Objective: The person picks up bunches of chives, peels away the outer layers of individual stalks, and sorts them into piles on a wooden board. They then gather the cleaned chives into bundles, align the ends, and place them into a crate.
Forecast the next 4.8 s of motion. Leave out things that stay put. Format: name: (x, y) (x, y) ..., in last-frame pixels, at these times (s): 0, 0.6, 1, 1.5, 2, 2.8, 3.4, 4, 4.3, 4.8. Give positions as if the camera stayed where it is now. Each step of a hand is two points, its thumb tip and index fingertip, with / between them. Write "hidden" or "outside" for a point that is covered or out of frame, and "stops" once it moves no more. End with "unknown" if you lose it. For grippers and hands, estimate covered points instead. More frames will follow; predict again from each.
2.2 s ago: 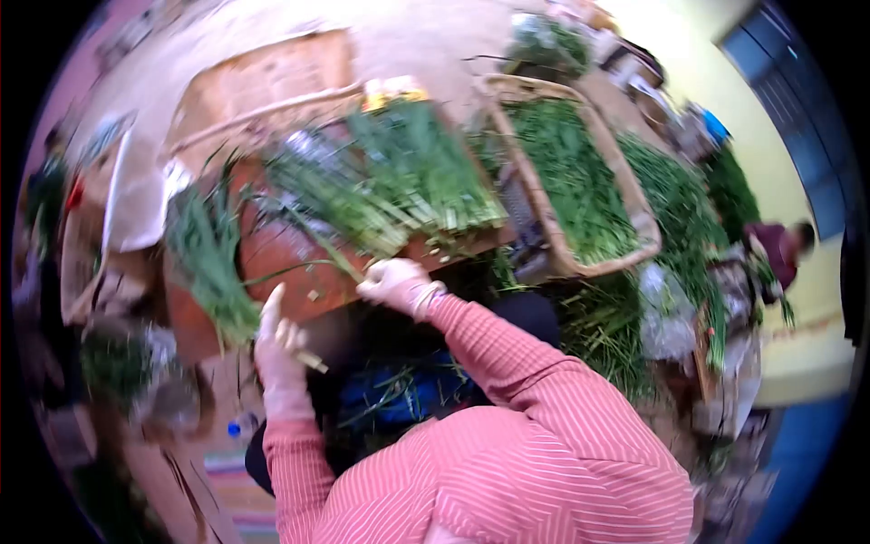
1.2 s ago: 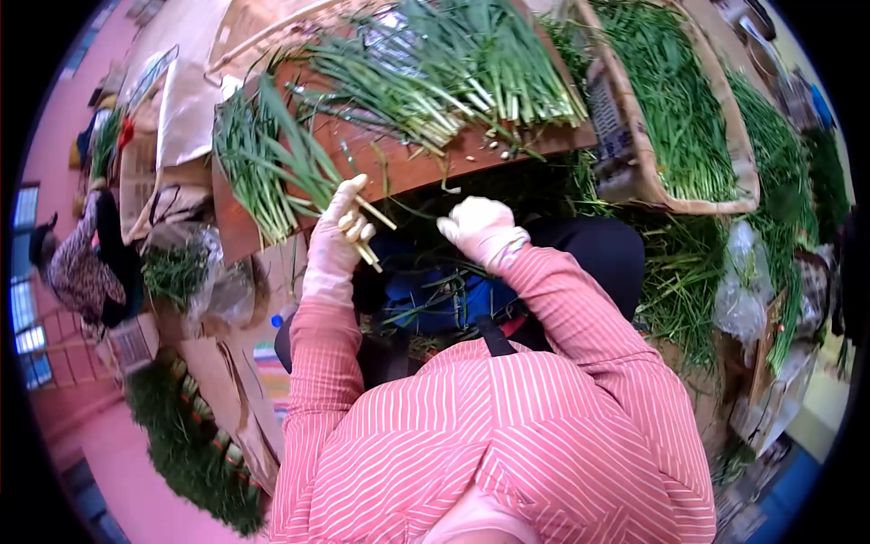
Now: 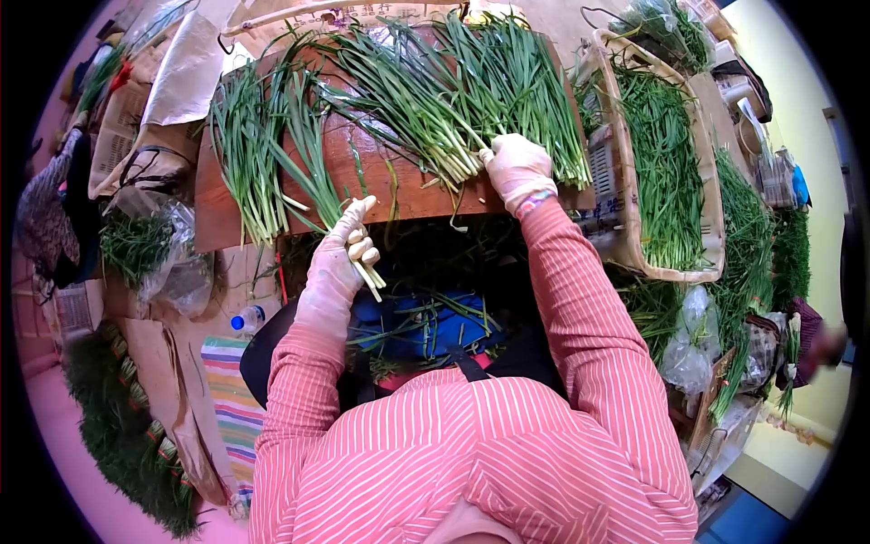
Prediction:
bunch of green chives: (319, 188) (347, 204) (308, 185) (312, 183) (334, 200) (315, 204) (341, 198) (209, 122) (270, 96) (345, 166)
green chive stalk: hidden hidden (464, 130) (485, 103) (373, 197) (359, 196) (391, 179) hidden hidden hidden
left hand: (351, 203)/(368, 200) (376, 220)/(397, 209) (343, 203)/(364, 186) (347, 205)/(367, 188) (373, 216)/(384, 219) (354, 209)/(372, 203) (379, 219)/(397, 216) (320, 150)/(327, 142) (341, 148)/(344, 143) (387, 191)/(403, 192)
right hand: (478, 153)/(497, 157) (403, 294)/(417, 292) (459, 172)/(479, 167) (510, 150)/(515, 150) (407, 262)/(411, 237) (400, 261)/(410, 259) (367, 273)/(376, 283) (406, 253)/(422, 265) (415, 226)/(422, 208) (382, 257)/(382, 289)

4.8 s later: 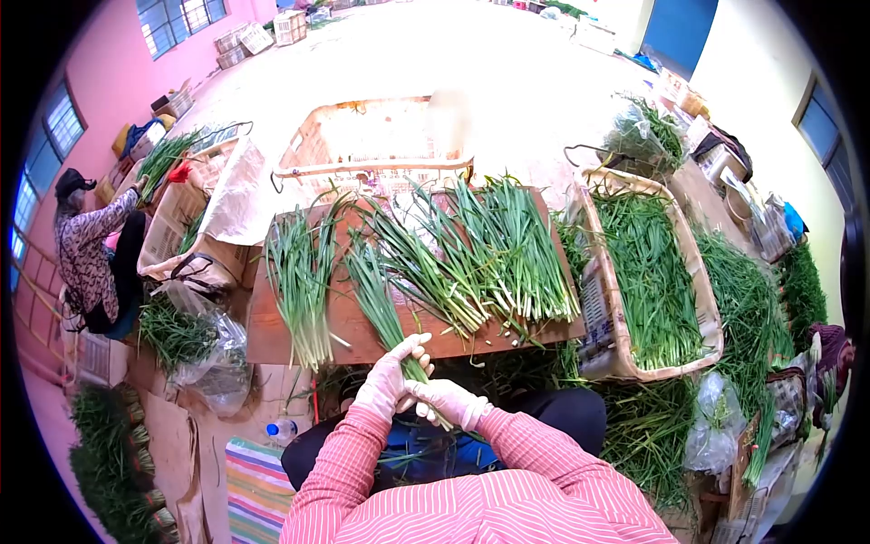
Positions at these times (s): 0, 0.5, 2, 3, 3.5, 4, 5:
bunch of green chives: (382, 316) (374, 316) (355, 312) (310, 313) hidden hidden hidden
bunch of green chives: hidden hidden hidden hidden hidden (428, 289) (385, 341)
left hand: (413, 336)/(425, 336) (399, 339)/(410, 328) (388, 341)/(382, 337) (296, 295)/(271, 290) (297, 294)/(267, 289) (360, 326)/(364, 318) (402, 342)/(410, 350)
right hand: (409, 384)/(408, 408) (400, 396)/(405, 415) (406, 390)/(411, 396) (336, 346)/(339, 341) (416, 324)/(422, 316) (456, 324)/(459, 327) (422, 377)/(437, 371)

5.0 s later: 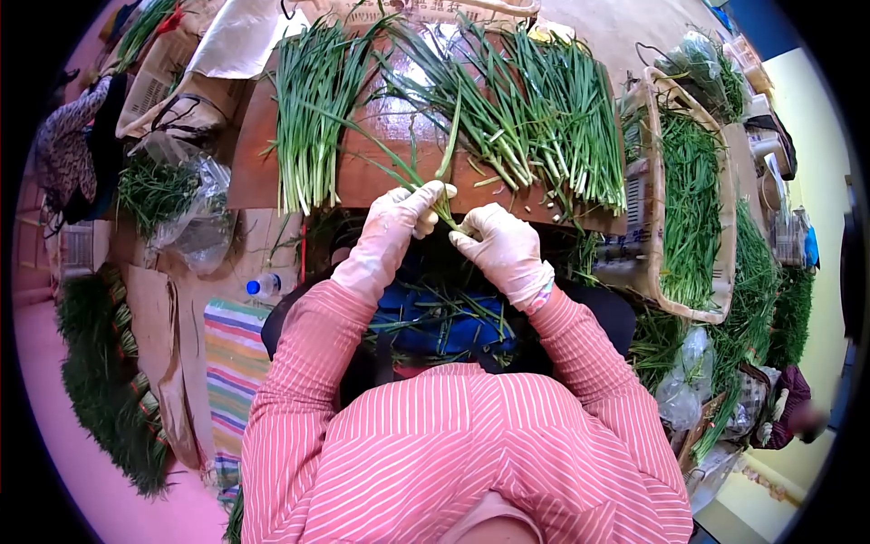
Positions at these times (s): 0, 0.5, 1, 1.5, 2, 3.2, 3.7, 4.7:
bunch of green chives: (413, 182) (379, 171) (361, 185) (363, 185) (385, 193) (395, 186) (405, 183) (406, 176)
green chive stalk: hidden hidden hidden (482, 132) (419, 186) (421, 188) hidden hidden
left hand: (437, 187)/(444, 199) (389, 163)/(408, 171) (380, 168)/(411, 180) (377, 176)/(413, 185) (404, 186)/(426, 207) (421, 196)/(435, 200) (423, 204)/(431, 215) (427, 194)/(444, 199)
right hand: (453, 236)/(471, 232) (490, 289)/(502, 286) (467, 216)/(472, 210) (510, 179)/(523, 176) (459, 245)/(473, 243) (449, 261)/(453, 276) (418, 256)/(418, 254) (442, 234)/(439, 239)

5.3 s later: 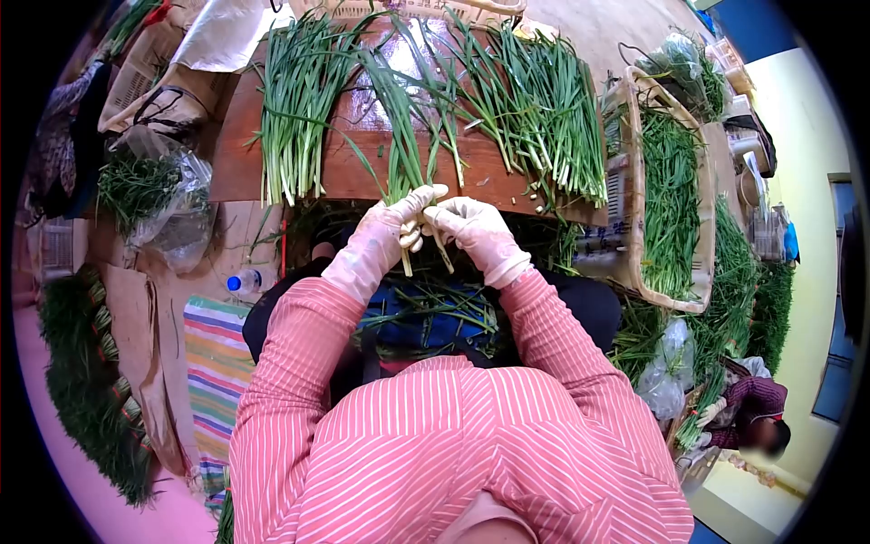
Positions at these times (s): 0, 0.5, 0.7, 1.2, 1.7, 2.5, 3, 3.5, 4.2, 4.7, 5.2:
bunch of green chives: (405, 166) (389, 162) (382, 164) (398, 173) (374, 162) (380, 161) (374, 160) (369, 162) (379, 175) (380, 184) (404, 200)
green chive stalk: (423, 184) (408, 175) (399, 173) hidden hidden hidden hidden hidden hidden hidden hidden
green chive stalk: (451, 136) (451, 136) (451, 136) (451, 136) (451, 136) (402, 181) (396, 183) (390, 185) (396, 203) (394, 211) hidden
left hand: (422, 186)/(439, 191) (412, 176)/(429, 178) (404, 177)/(410, 188) (424, 193)/(426, 202) (401, 172)/(412, 179) (406, 177)/(415, 185) (400, 176)/(412, 186) (397, 175)/(413, 184) (410, 197)/(416, 206) (408, 219)/(416, 228) (431, 233)/(435, 238)
right hand: (433, 207)/(430, 217) (454, 228)/(437, 246) (437, 241)/(444, 239) (441, 224)/(425, 232) (429, 248)/(420, 244) (428, 248)/(442, 249) (457, 235)/(458, 228) (464, 280)/(474, 280) (459, 228)/(462, 225) (487, 248)/(483, 247) (392, 153)/(393, 163)

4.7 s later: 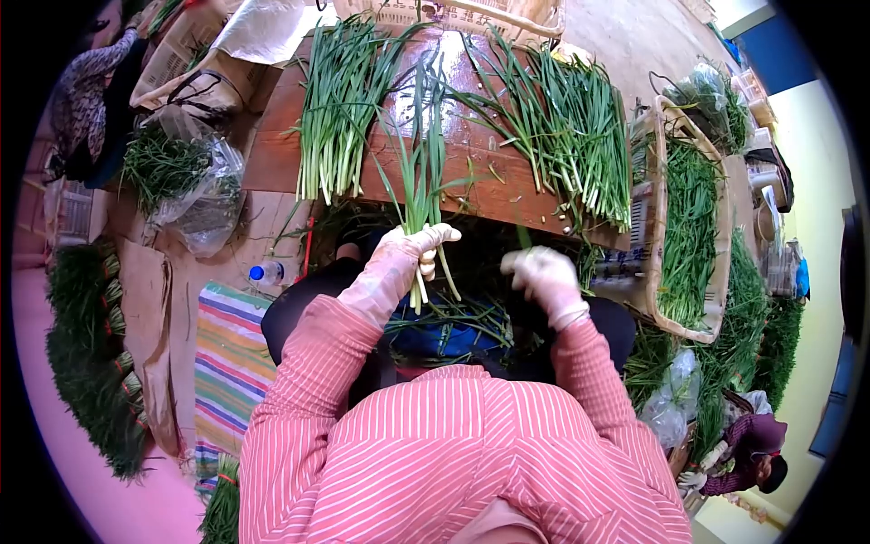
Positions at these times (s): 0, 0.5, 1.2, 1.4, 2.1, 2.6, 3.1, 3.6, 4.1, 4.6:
bunch of green chives: (421, 190) (443, 208) (455, 208) (464, 195) (468, 144) (512, 169) (500, 211) (469, 193) (460, 192) (463, 220)
thin chive leaf: hidden hidden (497, 189) (561, 217) (647, 532) hidden hidden hidden hidden hidden
left hand: (446, 227)/(452, 237) (467, 243)/(468, 248) (463, 236)/(472, 251) (477, 228)/(483, 240) (490, 174)/(489, 180) (526, 201)/(515, 198) (506, 226)/(522, 229) (484, 224)/(497, 230) (484, 217)/(497, 211) (478, 260)/(494, 259)
right hand: (516, 263)/(511, 262) (437, 161)/(435, 171) (527, 161)/(524, 167) (601, 187)/(589, 187) outside/(657, 542) (633, 487)/(632, 479) (551, 289)/(549, 272) (469, 269)/(459, 277) (502, 244)/(524, 220) (596, 168)/(596, 173)

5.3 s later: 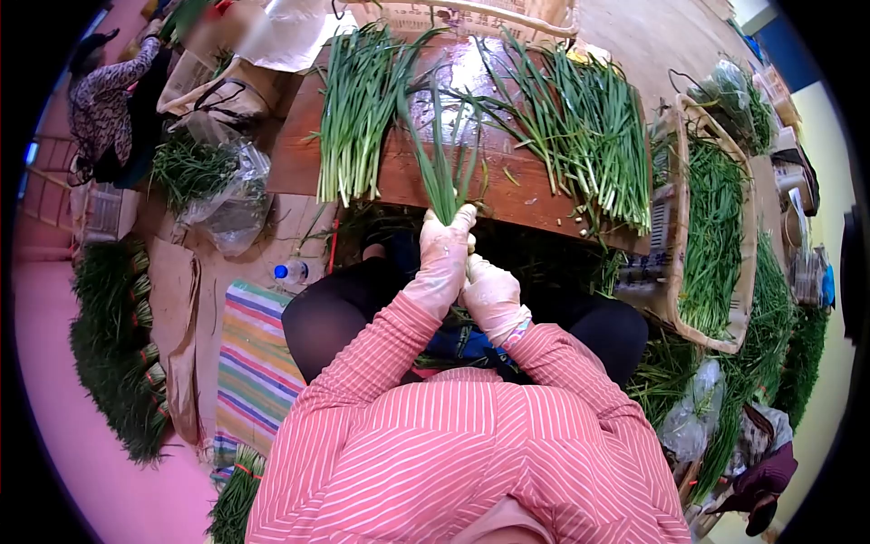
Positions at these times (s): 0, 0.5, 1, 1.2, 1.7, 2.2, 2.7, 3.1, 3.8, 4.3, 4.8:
bunch of green chives: (443, 184) (290, 106) (341, 116) hidden hidden hidden hidden hidden hidden hidden hidden
green chive stalk: hidden hidden (538, 140) (530, 141) (464, 185) (467, 194) (458, 194) (415, 174) (333, 125) hidden hidden
left hand: (473, 205)/(458, 199) (305, 119)/(303, 121) (341, 116)/(313, 109) (340, 113)/(313, 103) (478, 205)/(483, 217) (487, 222)/(486, 234) (476, 216)/(476, 225) (456, 198)/(455, 210) (343, 105)/(337, 115) (397, 157)/(398, 124) (444, 153)/(444, 143)
right hand: (459, 271)/(467, 269) (484, 177)/(518, 161) (543, 182)/(560, 184) (539, 186)/(551, 190) (483, 230)/(478, 240) (503, 220)/(511, 183) (515, 278)/(529, 254) (460, 253)/(474, 257) (485, 255)/(492, 261) (497, 217)/(510, 189) (588, 190)/(595, 185)

